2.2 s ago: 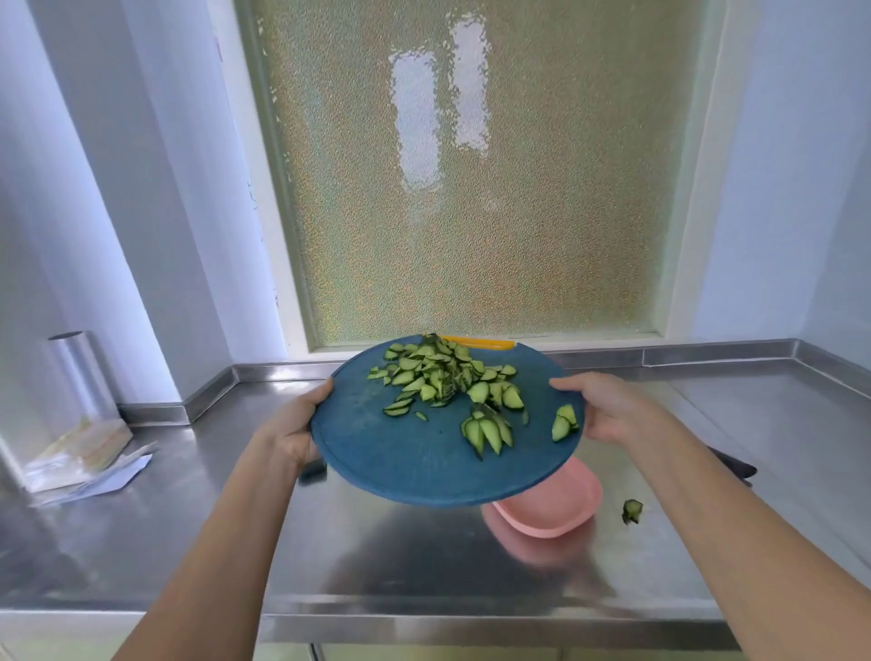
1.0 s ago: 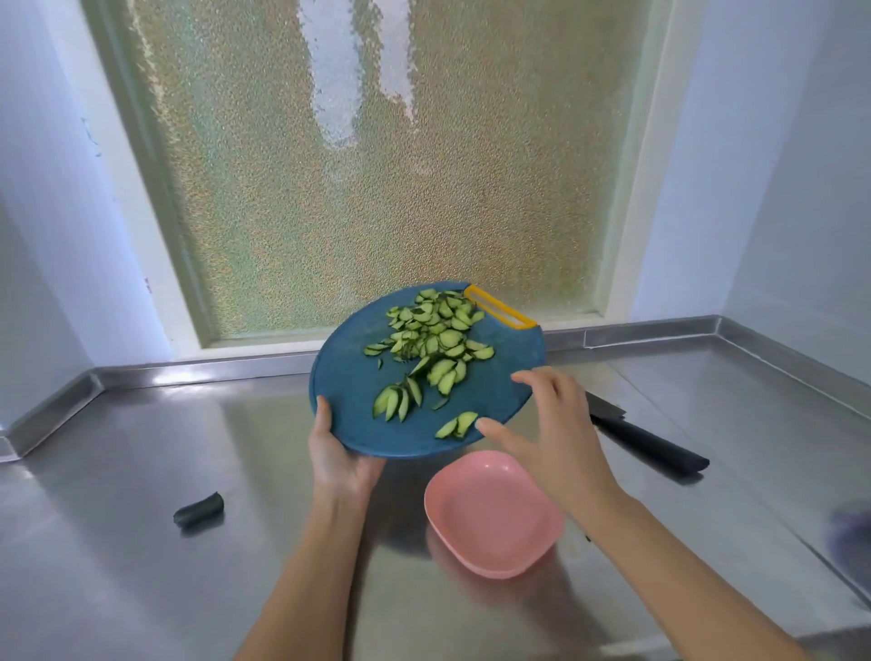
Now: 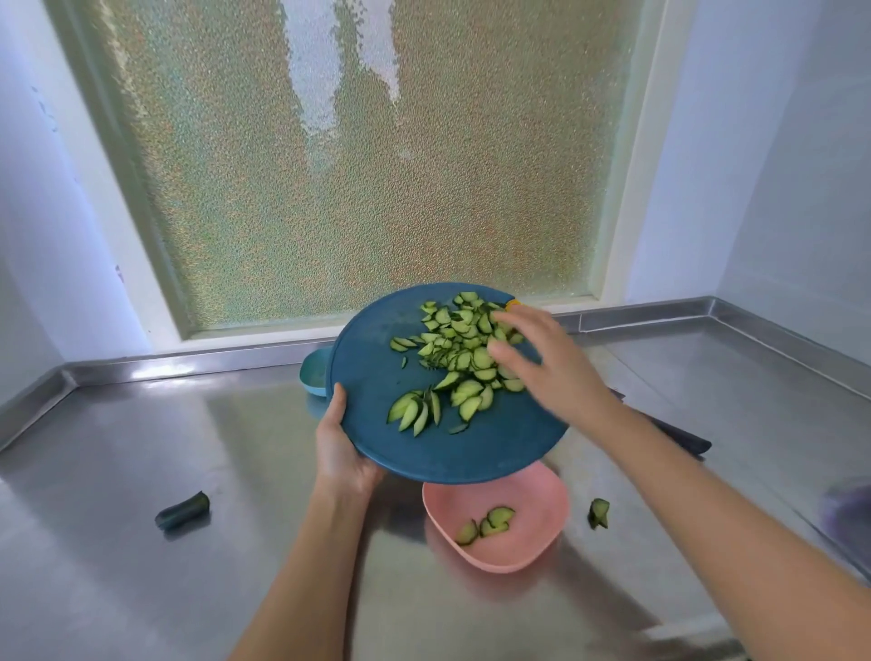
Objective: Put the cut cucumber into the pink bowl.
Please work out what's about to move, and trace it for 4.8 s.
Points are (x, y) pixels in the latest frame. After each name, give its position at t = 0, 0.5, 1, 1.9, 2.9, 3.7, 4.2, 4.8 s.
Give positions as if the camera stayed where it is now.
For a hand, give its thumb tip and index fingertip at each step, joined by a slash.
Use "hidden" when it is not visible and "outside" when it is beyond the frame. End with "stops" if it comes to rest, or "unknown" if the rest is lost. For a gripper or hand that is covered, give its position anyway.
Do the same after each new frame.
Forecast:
round blue cutting board with yellow handle: (446, 383) (458, 396) (462, 398) (453, 397) (456, 394) (465, 406) (471, 405) (461, 397)
pile of cucumber slices: (457, 354) (468, 373) (459, 378) (461, 400) (462, 393) (463, 421) (464, 437) (461, 429)
left hand: (352, 383)/(386, 366) (355, 383)/(393, 374) (357, 387)/(395, 380) (353, 390)/(389, 376) (355, 386)/(389, 374) (364, 388)/(405, 380) (370, 389)/(407, 383) (364, 388)/(400, 376)
right hand: (485, 343)/(487, 315) (461, 339)/(467, 326) (470, 374)/(482, 357) (469, 456)/(480, 440) (490, 340)/(482, 322) (445, 403)/(452, 382) (456, 428)/(475, 400) (458, 446)/(483, 415)

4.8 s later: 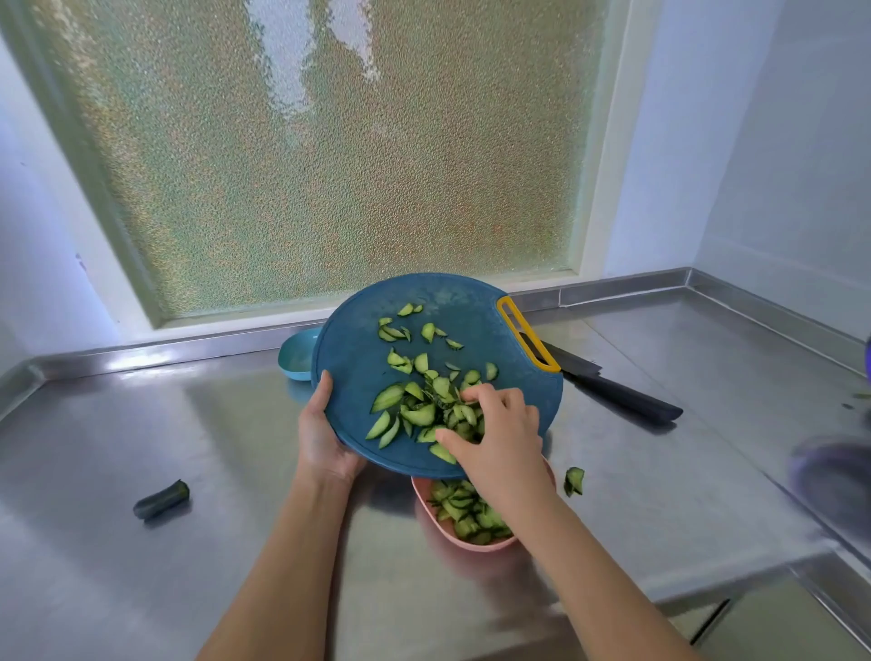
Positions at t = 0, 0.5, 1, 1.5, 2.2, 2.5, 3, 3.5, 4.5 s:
pile of cucumber slices: (438, 406) (448, 409) (446, 406) (448, 410) (434, 432) (436, 431) (439, 436) (447, 478) (464, 513)
right hand: (435, 423)/(460, 392) (459, 439)/(471, 403) (526, 435)/(513, 383) (463, 380)/(478, 338) (420, 435)/(429, 402) (418, 438)/(431, 401) (429, 441)/(453, 402) (436, 483)/(451, 427) (419, 450)/(410, 429)

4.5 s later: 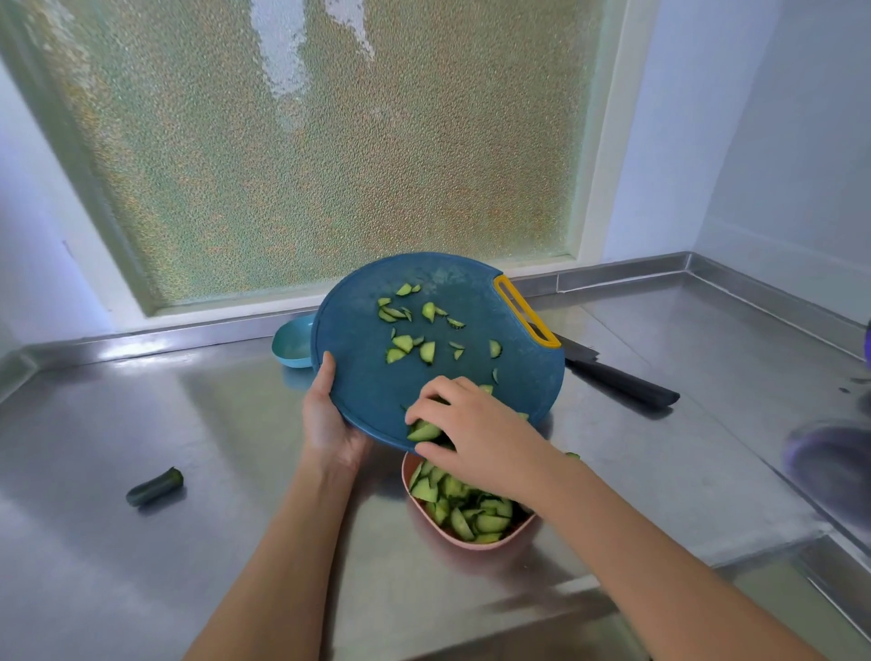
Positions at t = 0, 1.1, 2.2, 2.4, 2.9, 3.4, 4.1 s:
pile of cucumber slices: (459, 499) (467, 504) (482, 504) stops
right hand: (413, 437)/(404, 416) (490, 423)/(471, 372) (381, 315)/(377, 286) (380, 328)/(389, 297) (389, 348)/(410, 321) (375, 378)/(394, 352) (441, 313)/(425, 309)

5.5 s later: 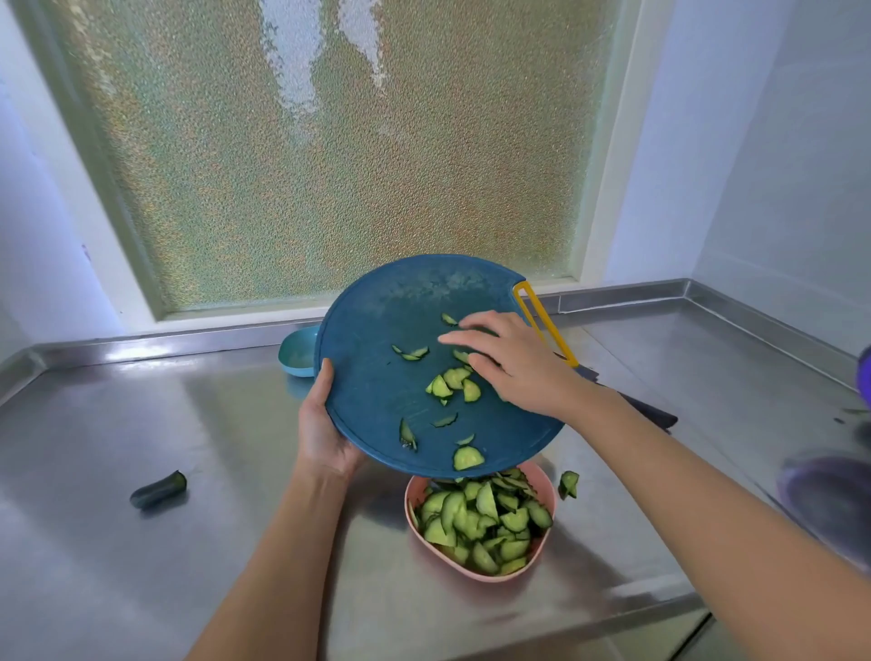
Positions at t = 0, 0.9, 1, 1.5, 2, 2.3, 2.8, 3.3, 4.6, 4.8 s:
round blue cutting board with yellow handle: (444, 365) (461, 380) (468, 385) (451, 373) (440, 359) (447, 363) (449, 361) (455, 363) (448, 359) (453, 366)
right hand: (470, 351)/(443, 338) (480, 347)/(456, 336) (487, 349)/(466, 345) (483, 416)/(487, 394) (464, 480)/(468, 465) (458, 384)/(464, 337) (417, 452)/(414, 438) (442, 362)/(432, 336) (451, 417)/(451, 380) (452, 441)/(450, 414)

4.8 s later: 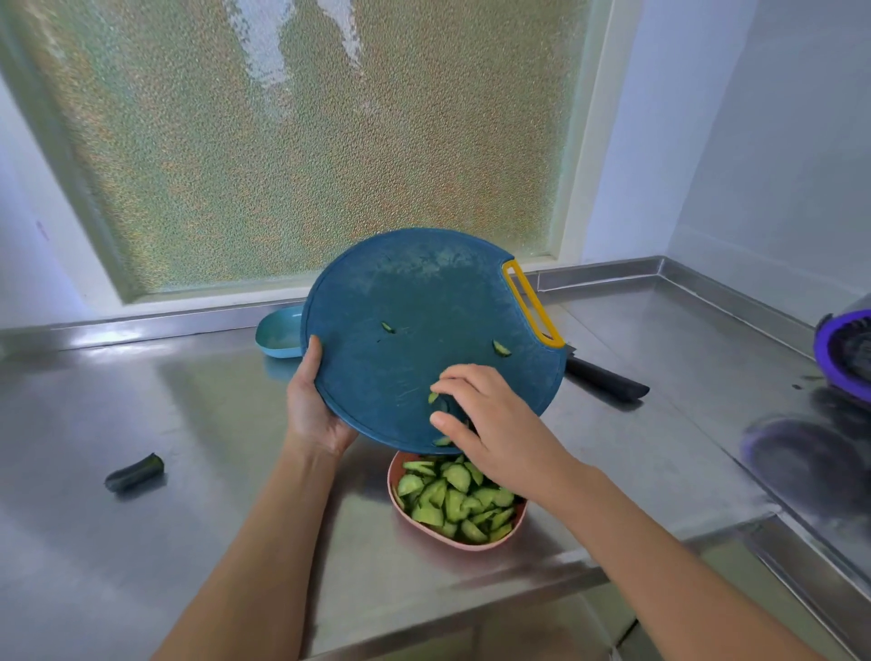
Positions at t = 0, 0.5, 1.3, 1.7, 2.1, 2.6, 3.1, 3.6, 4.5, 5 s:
round blue cutting board with yellow handle: (433, 341) (428, 334) (422, 330) (429, 329) (420, 326) (410, 312) (433, 327) (447, 332) (457, 366) (444, 380)
pile of cucumber slices: (456, 499) (461, 492) (448, 495) (450, 497) (460, 487) (460, 487) (460, 487) (460, 487) (484, 501) (456, 466)
pink bowl: (457, 495) (457, 495) (457, 495) (457, 495) (457, 495) (457, 495) (457, 495) (473, 492) (489, 517) (456, 472)
left hand: (325, 336)/(365, 323) (320, 335)/(352, 319) (318, 333)/(347, 316) (324, 333)/(356, 316) (317, 332)/(344, 314) (297, 336)/(331, 312) (315, 336)/(351, 320) (346, 318)/(376, 327) (385, 367)/(397, 368) (353, 445)/(359, 466)
right hand: (431, 413)/(430, 388) (484, 384)/(468, 365) (488, 445)/(456, 437) (482, 437)/(435, 428) (500, 421)/(462, 405) (552, 421)/(547, 419) (611, 510)/(609, 503) (515, 487)/(515, 484) (560, 514)/(528, 523) (528, 468)/(492, 470)

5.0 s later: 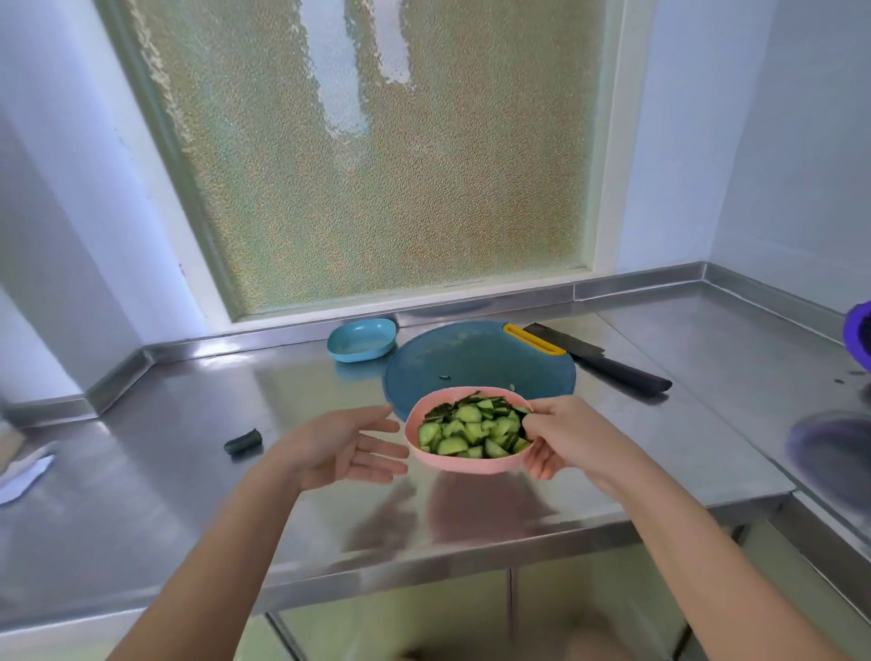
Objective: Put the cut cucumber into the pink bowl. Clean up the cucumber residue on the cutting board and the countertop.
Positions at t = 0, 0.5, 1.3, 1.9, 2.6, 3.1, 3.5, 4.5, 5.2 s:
round blue cutting board with yellow handle: (479, 369) (479, 369) (479, 369) (479, 369) (479, 369) (477, 376) (484, 358) (388, 335) (193, 571)
pile of cucumber slices: (471, 427) (410, 398) (293, 339) (291, 349) (303, 345) stops
pink bowl: (470, 431) (407, 398) (289, 340) (289, 348) (300, 348) stops
black kitchen knife: (599, 361) (599, 361) (599, 361) (599, 361) (599, 361) (599, 361) (594, 357) (582, 347) (368, 423)
left hand: (394, 414)/(401, 435) (365, 430)/(386, 427) (266, 361)/(275, 359) (264, 366)/(268, 367) (312, 348)/(310, 360) (394, 371)/(394, 369) (392, 362)/(388, 369) (280, 338)/(302, 336) outside/(37, 552)
right hand: (535, 436)/(506, 439) (459, 394)/(436, 382) (474, 351)/(482, 365) (474, 357)/(485, 364) (498, 342)/(494, 335) (564, 356)/(571, 362) (568, 341)/(561, 334) (589, 360)/(596, 359) (368, 443)/(385, 473)

